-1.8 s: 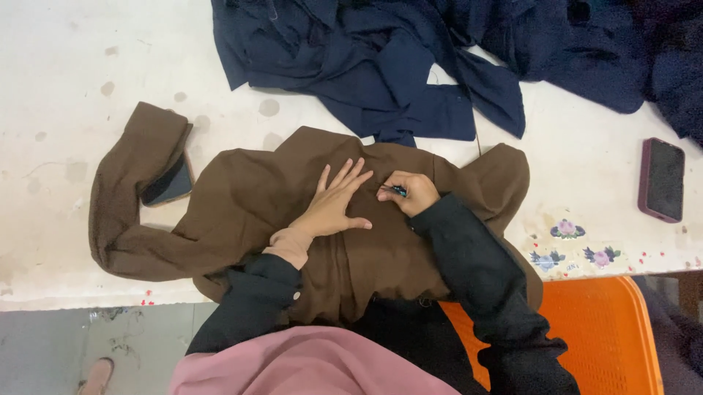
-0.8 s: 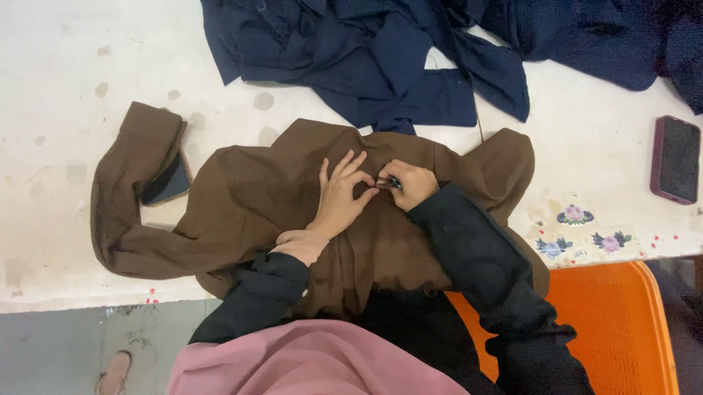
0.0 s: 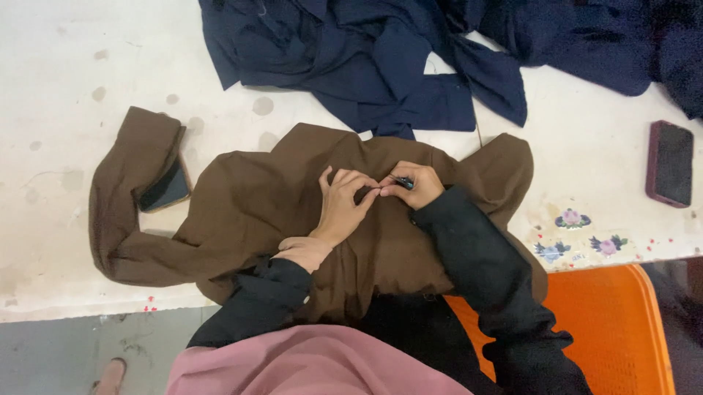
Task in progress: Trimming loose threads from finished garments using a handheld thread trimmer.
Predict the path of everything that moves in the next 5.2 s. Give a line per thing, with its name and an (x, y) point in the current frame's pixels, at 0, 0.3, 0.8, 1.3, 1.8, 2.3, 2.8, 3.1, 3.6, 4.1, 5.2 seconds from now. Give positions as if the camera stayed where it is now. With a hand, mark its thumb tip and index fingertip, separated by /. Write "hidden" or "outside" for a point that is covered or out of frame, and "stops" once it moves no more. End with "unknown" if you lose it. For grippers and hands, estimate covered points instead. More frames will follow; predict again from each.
teal and black thread trimmer: (402, 182) (407, 180) (402, 179) (414, 170) (404, 181) (396, 185) (401, 183) (403, 183) (423, 172) (562, 175) (460, 212)
brown shirt: (354, 227) (354, 225) (357, 222) (357, 217) (356, 223) (354, 226) (354, 231) (355, 232) (351, 237) (358, 235) (330, 246)
left hand: (378, 190)/(377, 189) (377, 188)/(378, 188) (380, 186)/(378, 186) (377, 184)/(379, 184) (378, 187)/(377, 189) (379, 188)/(377, 189) (383, 197)/(380, 197) (382, 193)/(380, 195) (368, 182)/(366, 187) (190, 188)/(144, 166) (70, 228)/(68, 231)
right hand: (378, 191)/(382, 186) (379, 186)/(381, 182) (383, 180)/(380, 180) (385, 166)/(383, 166) (378, 187)/(382, 183) (386, 187)/(385, 185) (377, 184)/(383, 174) (378, 193)/(384, 187) (399, 166)/(397, 165) (546, 158)/(553, 144) (438, 222)/(438, 192)

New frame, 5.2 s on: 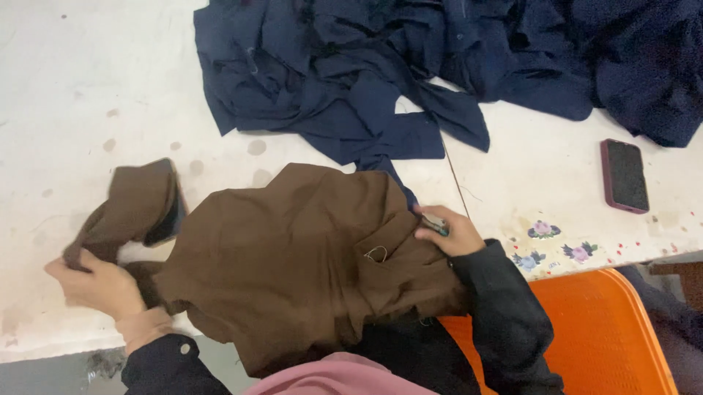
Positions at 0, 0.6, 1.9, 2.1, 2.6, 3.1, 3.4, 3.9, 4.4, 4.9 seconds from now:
teal and black thread trimmer: (435, 225) (409, 216) (408, 230) (517, 264) (449, 229) (381, 193) (347, 99) (309, 178) (310, 295) (337, 184)
brown shirt: (319, 263) (316, 260) (318, 261) (367, 274) (532, 313) (470, 334) stops
navy blue shirt: (267, 68) (267, 68) (267, 68) (267, 68) (267, 68) (267, 68) (267, 53) (263, 66) (242, 129) (291, 165)
left hand: (78, 258)/(76, 261) (329, 216)/(328, 205) (279, 166)/(287, 171) (307, 207)/(306, 197) (337, 207)/(328, 186) (332, 201)/(325, 184) (301, 176)/(291, 157) (264, 154)/(260, 142) (245, 164)/(240, 161) (320, 261)/(314, 223)
right hand: (416, 235)/(414, 209) (390, 205)/(397, 183) (388, 234)/(394, 211) (501, 255)/(512, 236) (643, 299)/(663, 295) (368, 195)/(356, 175) (343, 98)/(344, 88) (313, 189)/(297, 178) (295, 298)/(282, 300) (317, 191)/(322, 178)

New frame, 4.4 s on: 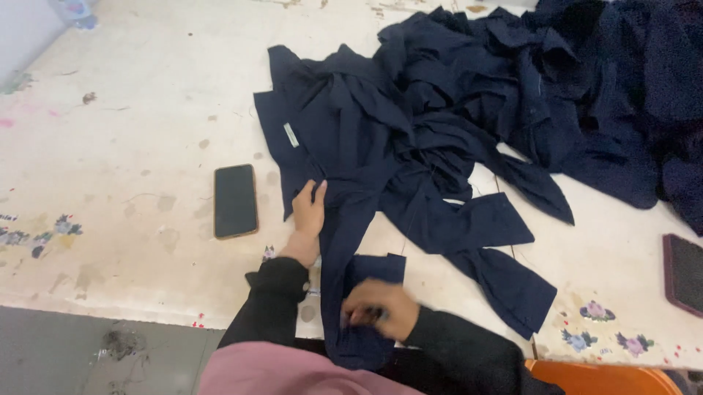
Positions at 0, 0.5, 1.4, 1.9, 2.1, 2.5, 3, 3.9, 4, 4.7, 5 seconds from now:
teal and black thread trimmer: (371, 315) (404, 218) (481, 151) (522, 106) (546, 80) (592, 30) (432, 179) (467, 180) (443, 214) (494, 166) (508, 151)
navy blue shirt: (341, 154) (372, 192) (395, 178) (423, 100) (464, 141) (404, 191) (387, 158) (391, 162) (386, 165) (395, 153) (421, 133)
left hand: (323, 183)/(316, 180) (387, 284)/(386, 248) (291, 117)/(291, 109) (317, 83)/(314, 51) (328, 86)/(309, 41) (359, 113)/(317, 69) (385, 173)/(363, 127) (366, 295)/(367, 230) (313, 251)/(334, 229) (451, 217)/(444, 185) (510, 195)/(501, 175)
right hand: (356, 314)/(346, 312) (385, 220)/(390, 210) (475, 139)/(474, 143) unknown

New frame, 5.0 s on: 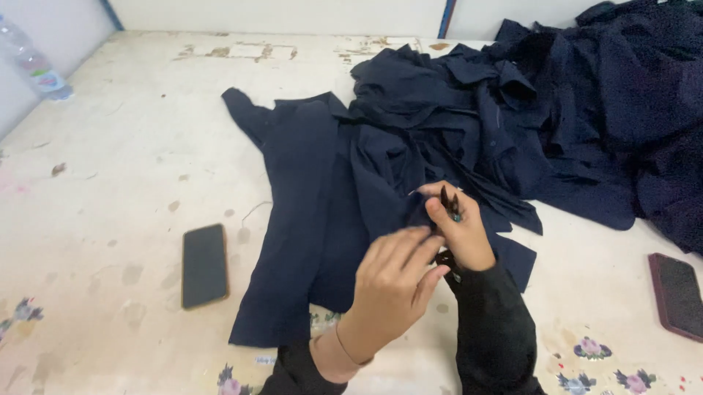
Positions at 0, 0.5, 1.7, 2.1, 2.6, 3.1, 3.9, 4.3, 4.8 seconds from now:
teal and black thread trimmer: (451, 206) (433, 207) (461, 257) (430, 239) (419, 234) (457, 235) (461, 255) (500, 271) (495, 296)
navy blue shirt: (341, 214) (342, 196) (336, 198) (337, 196) (336, 196) (335, 200) (333, 204) (342, 202) (341, 201)
left hand: (445, 267)/(438, 240) (404, 219)/(411, 237) (386, 241)/(384, 218) (378, 246)/(371, 224) (381, 247)/(375, 228) (319, 211)/(320, 204) (390, 236)/(387, 210) (398, 238)/(421, 237) (389, 250)/(401, 228)
right hand: (428, 198)/(418, 194) (402, 200)/(398, 183) (430, 233)/(424, 247) (417, 236)/(430, 219) (406, 241)/(409, 225) (415, 218)/(428, 211) (421, 239)/(425, 222) (479, 254)/(447, 267) (467, 297)/(452, 316)

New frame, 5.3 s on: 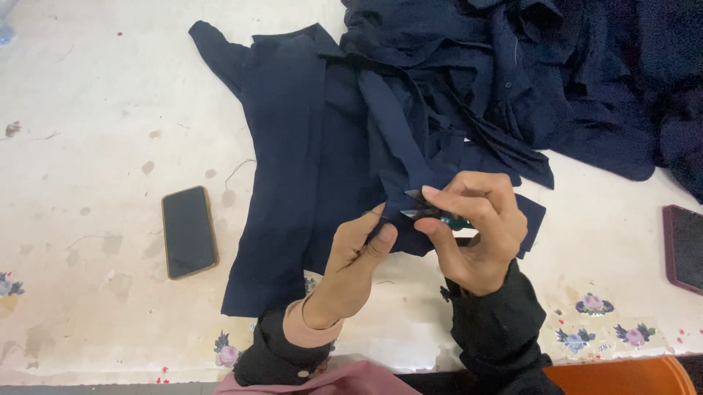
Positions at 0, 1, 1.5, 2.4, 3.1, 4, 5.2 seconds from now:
teal and black thread trimmer: (436, 212) (533, 283) (454, 304) (420, 302) (468, 266) (440, 254) (491, 251)
navy blue shirt: (324, 165) (326, 183) (317, 215) (309, 187) (322, 187) (327, 184) (321, 186)
left hand: (392, 227)/(416, 199) (375, 232)/(420, 226) (377, 268)/(403, 239) (380, 246)/(406, 201) (405, 266)/(424, 233) (378, 245)/(385, 224) (325, 232)/(348, 260)
right hand: (420, 214)/(431, 193) (493, 267)/(470, 283) (417, 264)/(409, 263) (400, 246)/(384, 249) (409, 233)/(416, 218) (413, 251)/(426, 222) (468, 216)/(444, 212)

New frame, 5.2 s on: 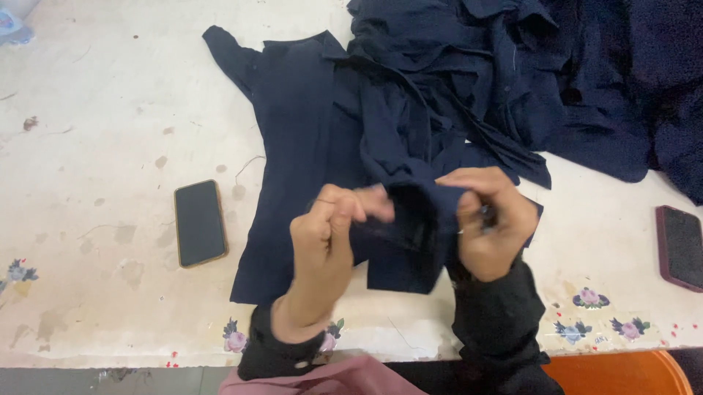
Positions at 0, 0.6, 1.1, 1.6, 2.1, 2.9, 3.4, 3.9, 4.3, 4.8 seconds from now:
teal and black thread trimmer: (487, 217) (490, 195) (483, 195) (456, 202) (434, 217) (505, 192) (524, 173) (510, 179) (549, 194) (585, 184)
left hand: (337, 200)/(357, 229) (395, 206)/(397, 204) (384, 198)/(388, 201) (400, 211)/(398, 217) (398, 205)/(402, 227) (437, 249)/(386, 143) (341, 179)/(374, 174) (385, 209)/(382, 174) (393, 209)/(394, 188) (313, 178)/(298, 131)
right hand: (466, 185)/(444, 185) (451, 176)/(451, 196) (439, 185)/(441, 198) (443, 220)/(435, 164) (417, 219)/(414, 202) (451, 175)/(466, 143) (504, 158)/(528, 119) (484, 164)/(491, 129) (521, 178)/(551, 143) (549, 161)/(606, 138)

